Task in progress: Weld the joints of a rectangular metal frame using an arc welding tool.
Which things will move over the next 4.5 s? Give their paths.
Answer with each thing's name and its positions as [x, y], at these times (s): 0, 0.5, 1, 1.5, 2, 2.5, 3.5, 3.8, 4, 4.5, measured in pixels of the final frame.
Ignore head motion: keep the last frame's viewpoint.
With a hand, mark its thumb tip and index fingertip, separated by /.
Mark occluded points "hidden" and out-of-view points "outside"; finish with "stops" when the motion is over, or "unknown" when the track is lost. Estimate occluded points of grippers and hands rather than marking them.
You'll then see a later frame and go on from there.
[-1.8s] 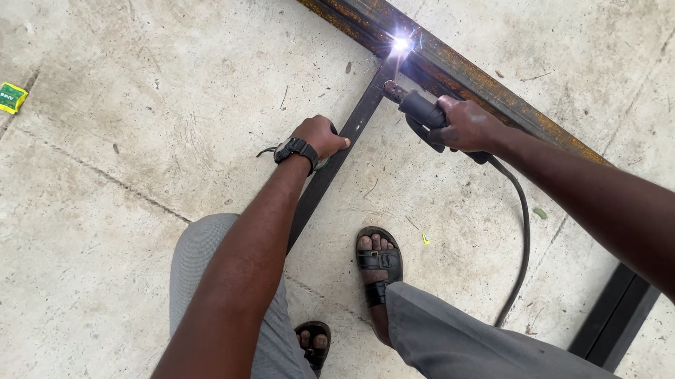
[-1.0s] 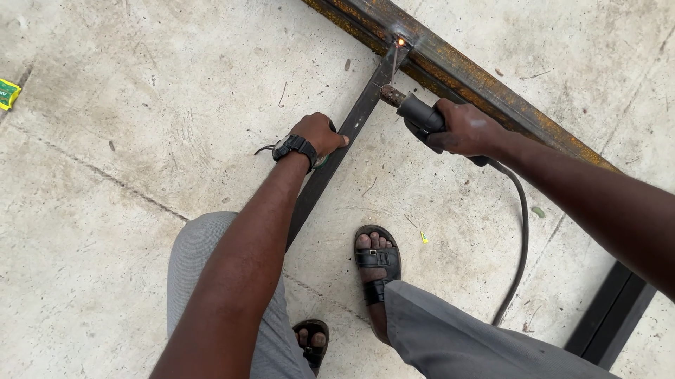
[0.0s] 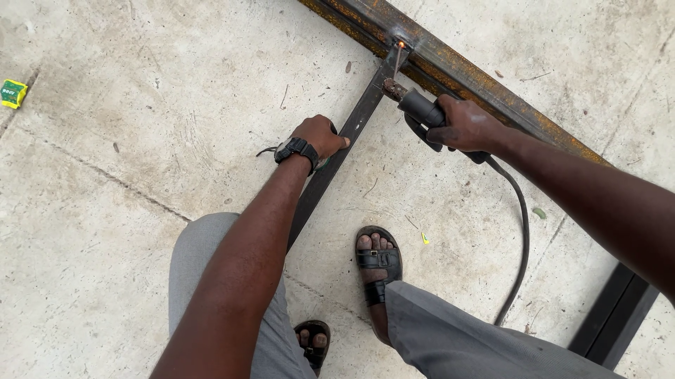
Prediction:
black welding electrode holder with cable: [422, 108] [421, 109] [422, 110] [419, 120] [428, 120] [463, 107] [454, 80] [438, 79] [429, 82] [421, 86]
small tape measure with black strap: [321, 160] [319, 161] [320, 161] [322, 163] [302, 136] [303, 127] [291, 146] [315, 149] stops
left hand: [348, 146]/[332, 143] [346, 147]/[331, 145] [347, 147]/[332, 145] [350, 148]/[333, 146] [344, 139]/[330, 134] [340, 129]/[334, 128] [338, 133]/[321, 141] stops
right hand: [430, 137]/[437, 119] [429, 137]/[434, 120] [431, 140]/[436, 122] [429, 146]/[436, 129] [442, 149]/[448, 122] [469, 129]/[472, 113] [428, 118]/[469, 58] [412, 128]/[454, 53] [410, 131]/[445, 59] [402, 133]/[435, 65]

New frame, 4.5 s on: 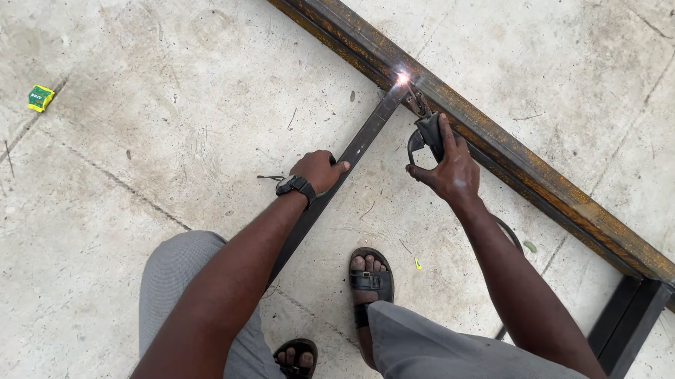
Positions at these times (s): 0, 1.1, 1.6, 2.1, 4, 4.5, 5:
black welding electrode holder with cable: [431, 133] [419, 154] [447, 162] [443, 179] hidden hidden outside
small tape measure with black strap: [320, 175] [132, 300] hidden hidden hidden hidden hidden
left hand: [348, 166]/[331, 167] [147, 299]/[137, 294] unknown
right hand: [407, 174]/[446, 115] [403, 197]/[431, 135] [429, 188]/[447, 156] [429, 219]/[455, 156] unknown

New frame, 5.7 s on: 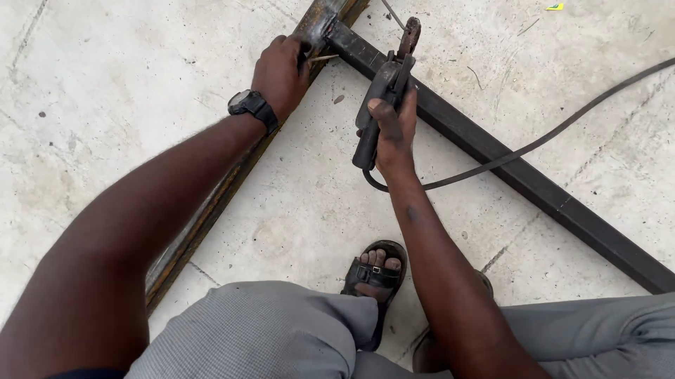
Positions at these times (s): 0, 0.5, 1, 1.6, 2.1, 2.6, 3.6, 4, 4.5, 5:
black welding electrode holder with cable: [390, 89] [382, 93] [375, 94] [365, 93] [364, 95] [363, 96] [362, 95] [362, 94] [362, 95] [383, 76]
small tape measure with black strap: [303, 49] hidden hidden [311, 61] [310, 61] [309, 63] [306, 88] [309, 102] [312, 114] hidden
short thin welding rod stub: [323, 58] [359, 2] outside outside outside [376, 1] [373, 27] [356, 28] [334, 28] [311, 29]
left hand: [302, 61]/[298, 47] [312, 55]/[300, 63] [313, 51]/[301, 61] [319, 58]/[306, 72] [320, 58]/[307, 73] [320, 59]/[307, 73] [322, 91]/[305, 97] [317, 114]/[309, 109] [318, 120]/[311, 115] [305, 267]/[274, 245]
right hand: [374, 103]/[386, 76] [366, 106]/[383, 78] [350, 110]/[378, 78] [329, 117]/[380, 78] [327, 120]/[375, 79] [330, 118]/[372, 80] [329, 118]/[374, 80] [329, 119]/[373, 79] [328, 118]/[374, 75] [354, 87]/[382, 63]

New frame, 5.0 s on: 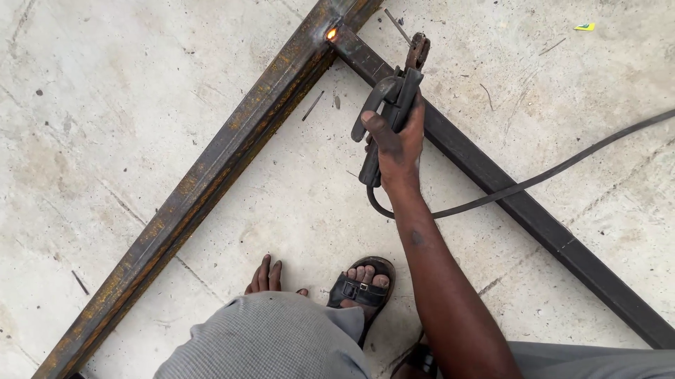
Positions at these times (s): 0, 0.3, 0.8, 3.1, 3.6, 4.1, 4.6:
black welding electrode holder with cable: [399, 103] [391, 98] outside outside [178, 216] [190, 206] [193, 204]
small tape measure with black strap: hidden hidden hidden [301, 371] outside [336, 375] [339, 375]
left hand: [301, 273]/[274, 247] [298, 267]/[272, 242] [309, 253]/[278, 232] [298, 367]/[292, 374] [323, 374]/outside [331, 369]/[327, 375] [335, 368]/[330, 375]
right hand: [365, 115]/[402, 86] [362, 116]/[395, 84] outside [45, 137]/outside [211, 217]/[176, 200] [222, 212]/[190, 191] [227, 213]/[194, 189]

